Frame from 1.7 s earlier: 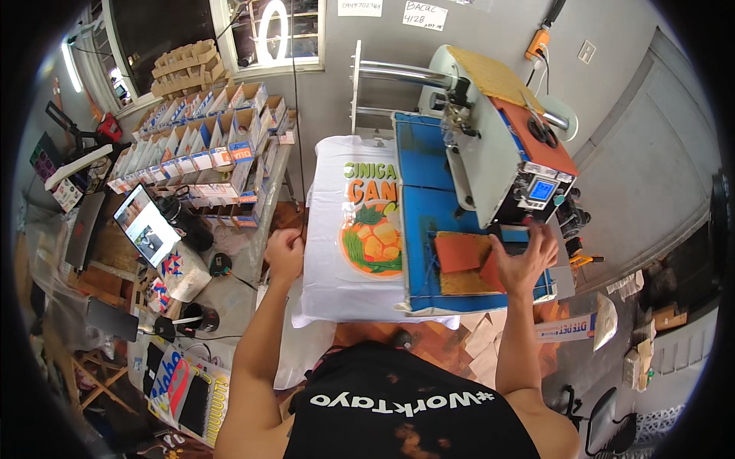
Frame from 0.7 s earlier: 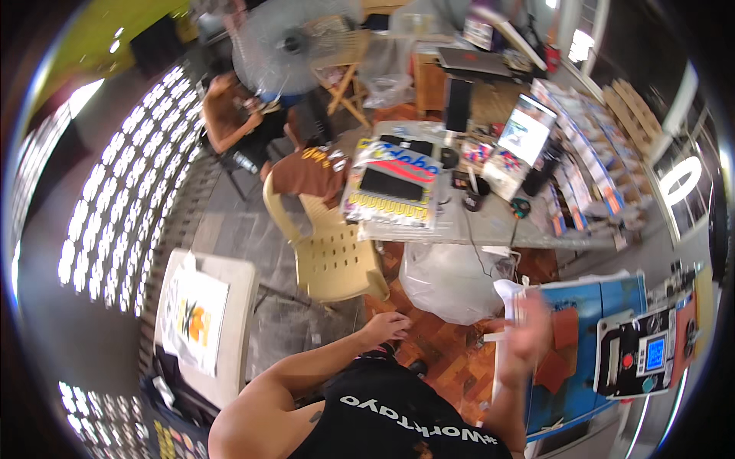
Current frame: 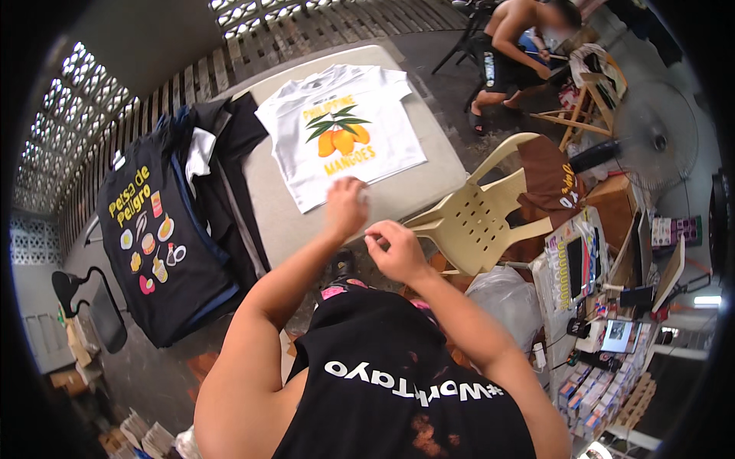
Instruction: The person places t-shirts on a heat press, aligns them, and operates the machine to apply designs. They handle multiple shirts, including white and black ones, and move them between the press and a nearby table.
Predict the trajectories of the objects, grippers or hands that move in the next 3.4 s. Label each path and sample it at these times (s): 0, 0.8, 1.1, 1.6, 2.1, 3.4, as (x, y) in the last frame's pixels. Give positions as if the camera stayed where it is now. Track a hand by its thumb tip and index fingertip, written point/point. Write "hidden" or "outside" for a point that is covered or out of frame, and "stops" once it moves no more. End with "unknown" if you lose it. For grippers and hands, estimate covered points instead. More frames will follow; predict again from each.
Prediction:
clear transfer backing film: (339, 134) (339, 134) (339, 134) (339, 134) (339, 134) (324, 142)
left hand: (368, 202)/(364, 188) (317, 215)/(313, 199) (317, 214)/(313, 198) (319, 226)/(314, 208) (321, 214)/(312, 196) (322, 216)/(317, 194)
right hand: (373, 240)/(374, 235) (338, 193)/(335, 192) (337, 187)/(332, 185) (389, 102)/(388, 99) (348, 188)/(337, 184) (317, 129)/(312, 131)

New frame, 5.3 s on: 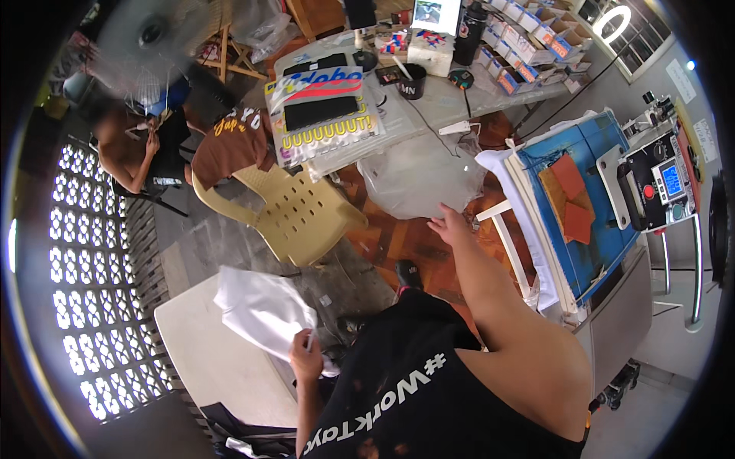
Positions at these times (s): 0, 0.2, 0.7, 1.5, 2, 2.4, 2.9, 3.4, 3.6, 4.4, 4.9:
white Philippine Mangoes t-shirt: (270, 310) (367, 279) (410, 334) (574, 392) (598, 347) (618, 311) (622, 310) (632, 313) stops
left hand: (307, 339)/(302, 332) (356, 334)/(351, 330) (391, 340)/(393, 332) (560, 342)/(570, 341) (631, 268)/(629, 262) (638, 241)/(637, 237) (637, 289)/(644, 281) (597, 293)/(607, 279) (548, 349)/(559, 341) (394, 323)/(392, 322) (385, 333)/(382, 334)
right hand: (440, 206)/(444, 208) (401, 242)/(394, 216) (448, 325)/(446, 314) (578, 419)/(580, 414) (625, 364)/(625, 366) (644, 329)/(642, 333) (639, 297)/(644, 294) (639, 296)/(646, 294) (613, 316)/(623, 310) (598, 311)/(596, 314) (593, 320)/(597, 318)

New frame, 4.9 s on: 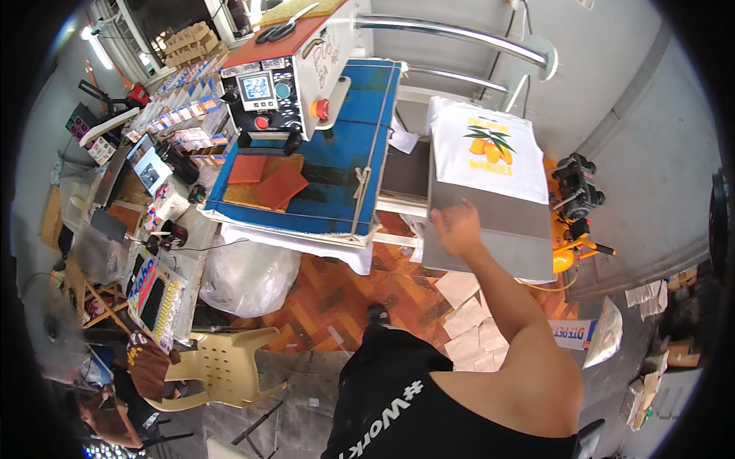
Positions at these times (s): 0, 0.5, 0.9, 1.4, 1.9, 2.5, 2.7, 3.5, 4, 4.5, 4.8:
heat press head with blue platen: (304, 129) (304, 120) (328, 118) (396, 128) (485, 136) (510, 155) stops
white Sinigang Gang t-shirt: (301, 246) (301, 246) (301, 246) (301, 246) (301, 246) (301, 246) (301, 246) (227, 152) hidden outside outside
left hand: (337, 389)/(338, 391) (300, 331)/(301, 329) (325, 369)/(327, 368) (309, 385)/(308, 385) (263, 337)/(265, 339) (234, 269)/(249, 272) (217, 232)/(236, 231) (186, 209)/(203, 201) unknown
right hand: (435, 213)/(441, 205) (263, 162)/(258, 142) (275, 165)/(287, 141) (407, 126)/(440, 102) (532, 133)/(562, 142) (591, 162)/(600, 171) (593, 162)/(603, 171) (401, 131)/(400, 128) (74, 327)/(73, 327) (221, 441)/(219, 434) (275, 341)/(271, 335)

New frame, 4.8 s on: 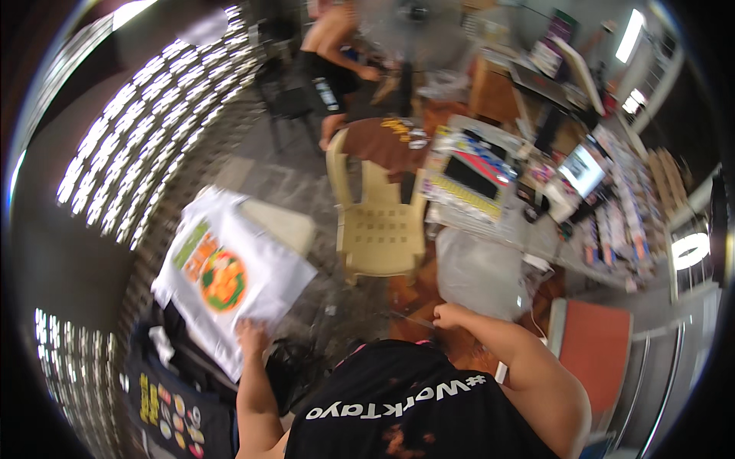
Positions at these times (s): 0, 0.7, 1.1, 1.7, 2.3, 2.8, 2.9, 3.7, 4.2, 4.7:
white Sinigang Gang t-shirt: (224, 278) (382, 197) (382, 197) (382, 197) (382, 197) (382, 197) (382, 197) hidden hidden hidden
plain black t-shirt: (472, 174) (472, 174) (481, 163) (506, 234) (520, 293) (529, 323) (514, 333) (419, 414) (487, 368) (517, 357)
Adobo design transfer film: (482, 158) (482, 158) (482, 164) (515, 227) (492, 180) (511, 186) (511, 186) hidden hidden hidden
left hand: (262, 332)/(250, 322) (463, 201)/(475, 189) (472, 183)/(483, 176) (482, 241)/(498, 239) (490, 178)/(491, 159) (521, 334)/(522, 334) (500, 365)/(501, 362) (426, 396)/(432, 394) (514, 314)/(520, 319) (533, 264)/(540, 264)
right hand: (431, 323)/(433, 317) (460, 384)/(459, 388) (465, 319)/(466, 323) (508, 247)/(493, 240) (527, 291)/(512, 283) (542, 389)/(545, 382) (505, 386)/(513, 379) (372, 409)/(369, 416) (442, 415)/(445, 416) (476, 437)/(482, 438)

